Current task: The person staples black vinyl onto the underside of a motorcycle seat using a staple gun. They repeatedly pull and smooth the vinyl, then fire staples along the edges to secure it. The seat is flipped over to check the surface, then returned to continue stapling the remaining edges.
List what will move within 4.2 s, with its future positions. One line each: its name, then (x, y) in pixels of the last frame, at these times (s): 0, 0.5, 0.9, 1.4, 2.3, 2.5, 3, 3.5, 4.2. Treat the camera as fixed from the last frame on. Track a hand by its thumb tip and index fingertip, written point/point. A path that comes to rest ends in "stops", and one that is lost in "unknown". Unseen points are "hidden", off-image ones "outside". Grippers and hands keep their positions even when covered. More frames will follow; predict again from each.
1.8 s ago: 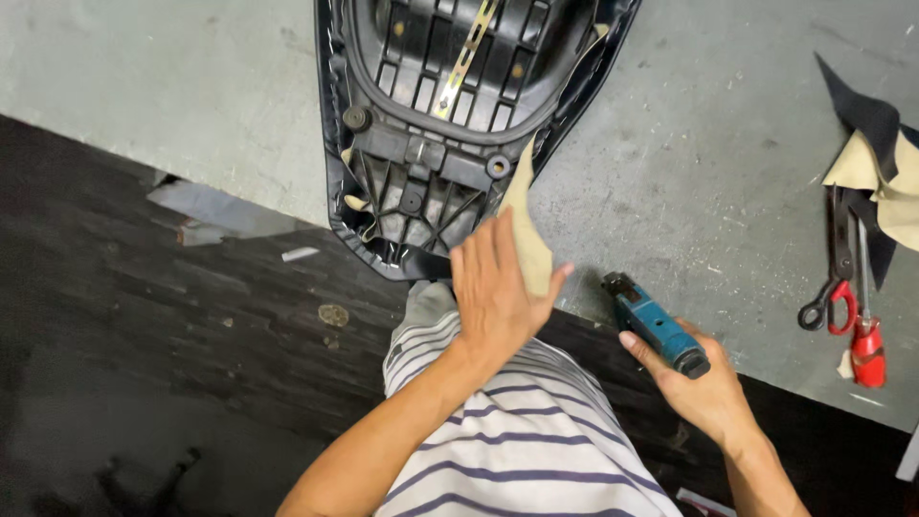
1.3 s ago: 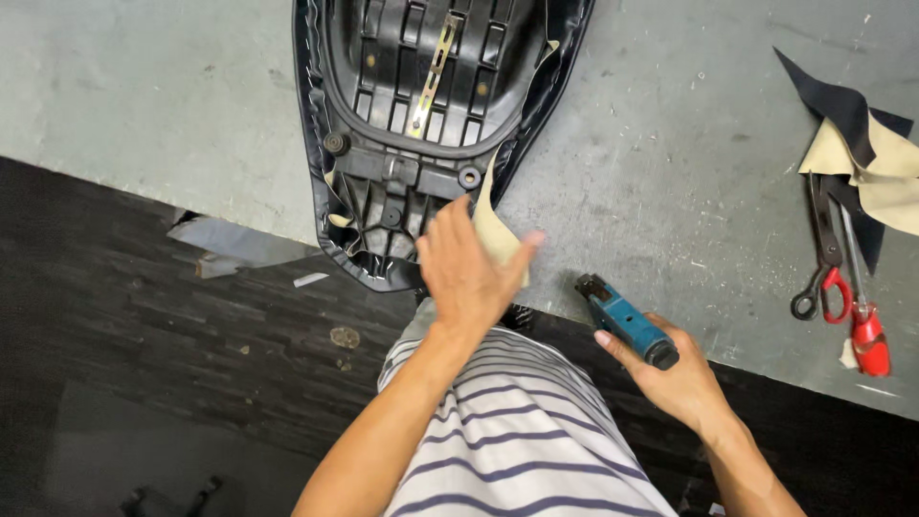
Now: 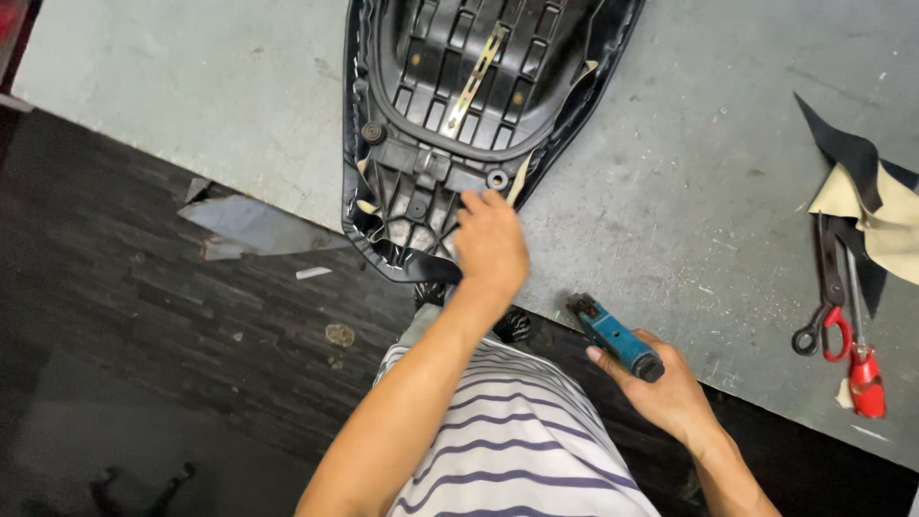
black motorcycle seat with vinyl cover: (467, 93) (464, 99) (475, 100) (486, 95) (491, 128) (498, 127) (494, 115) (480, 118) (476, 125)
blue staple gun: (616, 337) (623, 344) (612, 341) (594, 331) (559, 287) (553, 284) (548, 265) (576, 328) (564, 299)
left hand: (512, 227)/(488, 205) (500, 213)/(479, 202) (512, 245)/(482, 214) (512, 242)/(493, 236) (498, 245)/(491, 253) (497, 251)/(491, 256) (508, 237)/(492, 242) (519, 279)/(506, 270) (500, 259)/(489, 249)
right hand: (594, 356)/(612, 365) (598, 362)/(620, 376) (584, 357)/(607, 356) (568, 347)/(592, 352) (561, 315)/(572, 275) (551, 317)/(570, 264) (549, 300)/(565, 258) (550, 333)/(572, 352) (548, 311)/(569, 311)

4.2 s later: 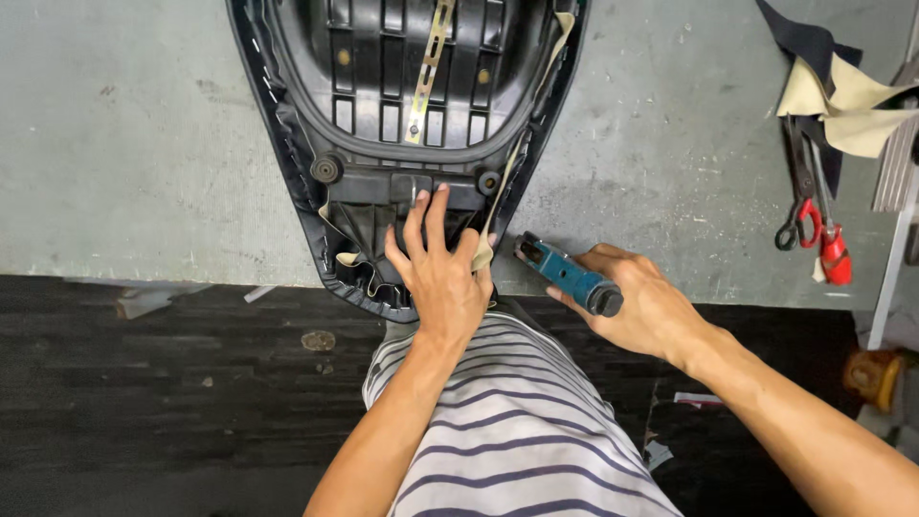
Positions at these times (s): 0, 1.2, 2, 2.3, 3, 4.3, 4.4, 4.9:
black motorcycle seat with vinyl cover: (414, 108) (419, 96) (414, 121) (422, 129) (420, 98) (492, 70) (501, 65) (481, 66)
blue staple gun: (569, 276) (574, 283) (542, 303) (535, 284) (591, 314) (639, 356) (641, 354) (646, 346)
left hand: (488, 252)/(475, 246) (490, 257)/(464, 262) (464, 279)/(456, 265) (473, 284)/(464, 273) (477, 275)/(460, 267) (567, 283)/(535, 261) (586, 304)/(570, 264) (590, 301)/(548, 293)
right hand: (560, 295)/(574, 284) (559, 308)/(574, 298) (536, 324)/(557, 315) (521, 303)/(540, 275) (572, 338)/(584, 327) (623, 372)/(627, 382) (623, 370)/(624, 369) (628, 362)/(630, 366)

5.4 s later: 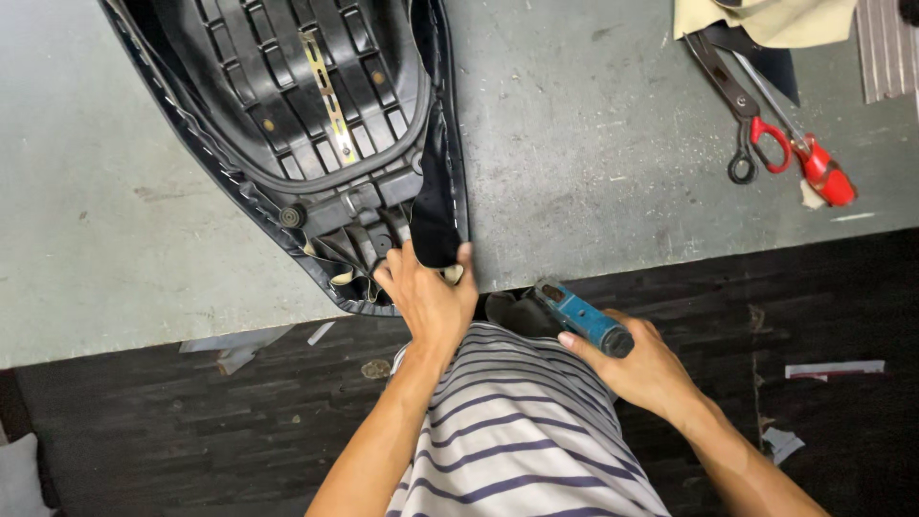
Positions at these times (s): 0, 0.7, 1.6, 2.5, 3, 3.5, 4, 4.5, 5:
black motorcycle seat with vinyl cover: (319, 103) (325, 137) (360, 147) (317, 119) (278, 48) (313, 105) (327, 137) (346, 155) (348, 159)
blue staple gun: (583, 317) (547, 292) (525, 264) (563, 323) (556, 326) (546, 337) (521, 311) (508, 298) (496, 290)
left hand: (468, 247)/(440, 244) (446, 248)/(429, 234) (454, 251)/(450, 246) (465, 267)/(430, 225) (463, 265)/(446, 241) (459, 257)/(442, 250) (450, 262)/(440, 264) stops
right hand: (563, 339)/(581, 333) (526, 310)/(546, 288) (552, 272)/(536, 239) (540, 345)/(563, 328) (540, 347)/(569, 326) (522, 358)/(550, 334) (504, 331)/(527, 307) (492, 307)/(511, 301) (498, 319)/(526, 291)

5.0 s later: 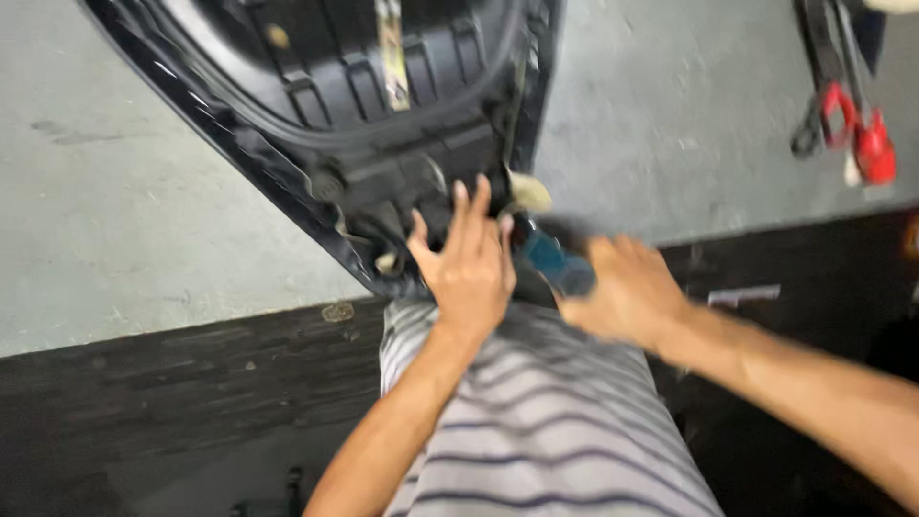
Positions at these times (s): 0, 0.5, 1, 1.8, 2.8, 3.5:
black motorcycle seat with vinyl cover: (376, 86) (356, 1) (367, 13) (370, 67) outside outside
blue staple gun: (551, 257) (639, 302) (586, 280) (580, 245) (572, 260) (685, 119)
left hand: (499, 225)/(490, 229) (526, 251)/(494, 245) (476, 221)/(457, 155) (496, 232)/(483, 216) (498, 206)/(473, 193) (435, 259)/(380, 215)
right hand: (556, 290)/(585, 260) (612, 321)/(624, 336) (598, 306)/(606, 252) (576, 267)/(589, 240) (587, 292)/(596, 236) (622, 153)/(697, 114)

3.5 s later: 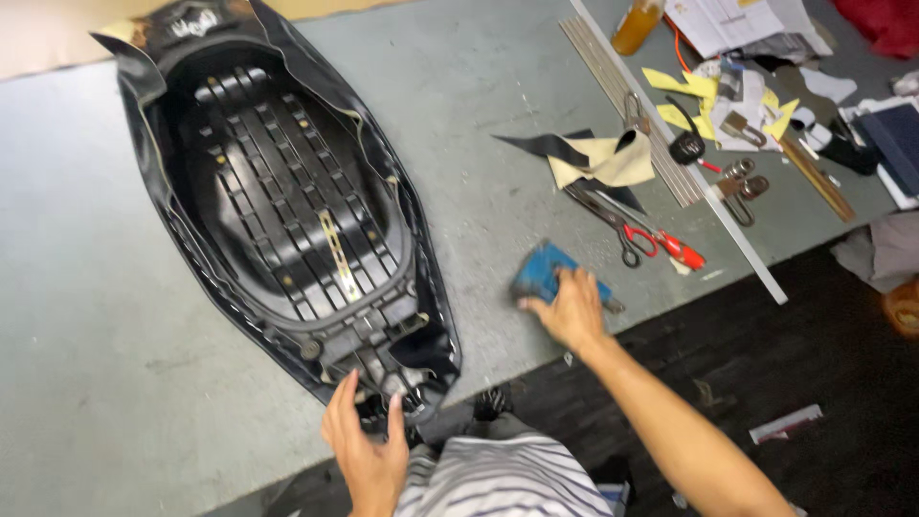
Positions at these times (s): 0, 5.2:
right hand: (523, 306)/(561, 272) outside

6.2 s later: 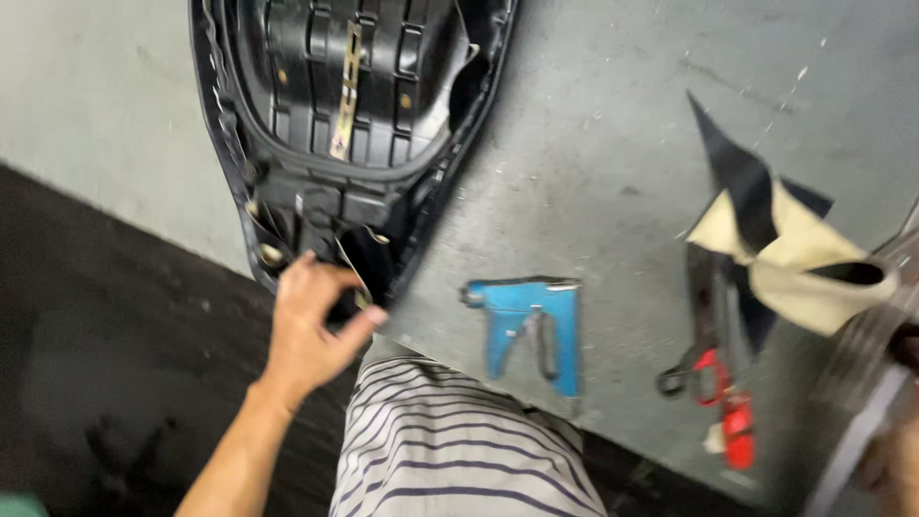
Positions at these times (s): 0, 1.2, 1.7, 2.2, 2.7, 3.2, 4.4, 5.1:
black motorcycle seat with vinyl cover: (349, 101) (315, 58) (314, 58) (333, 83) (340, 87) (341, 93) (333, 110) (312, 52)
blue staple gun: (528, 323) (528, 323) (528, 323) (528, 323) (534, 327) (513, 369) (426, 360) (419, 350)
left hand: (375, 308)/(356, 283) (378, 330)/(361, 312) (373, 318)/(364, 300) (369, 301)/(346, 294) (368, 293)/(352, 288) (366, 296)/(354, 291) (345, 365)/(372, 321) (375, 337)/(362, 308)
right hand: (857, 353)/(872, 350) (401, 318)/(406, 299) (379, 319)/(391, 299) (385, 325)/(395, 316) (478, 335)/(534, 336) (467, 393)/(505, 367) (387, 371)/(407, 348) (387, 367)/(410, 347)

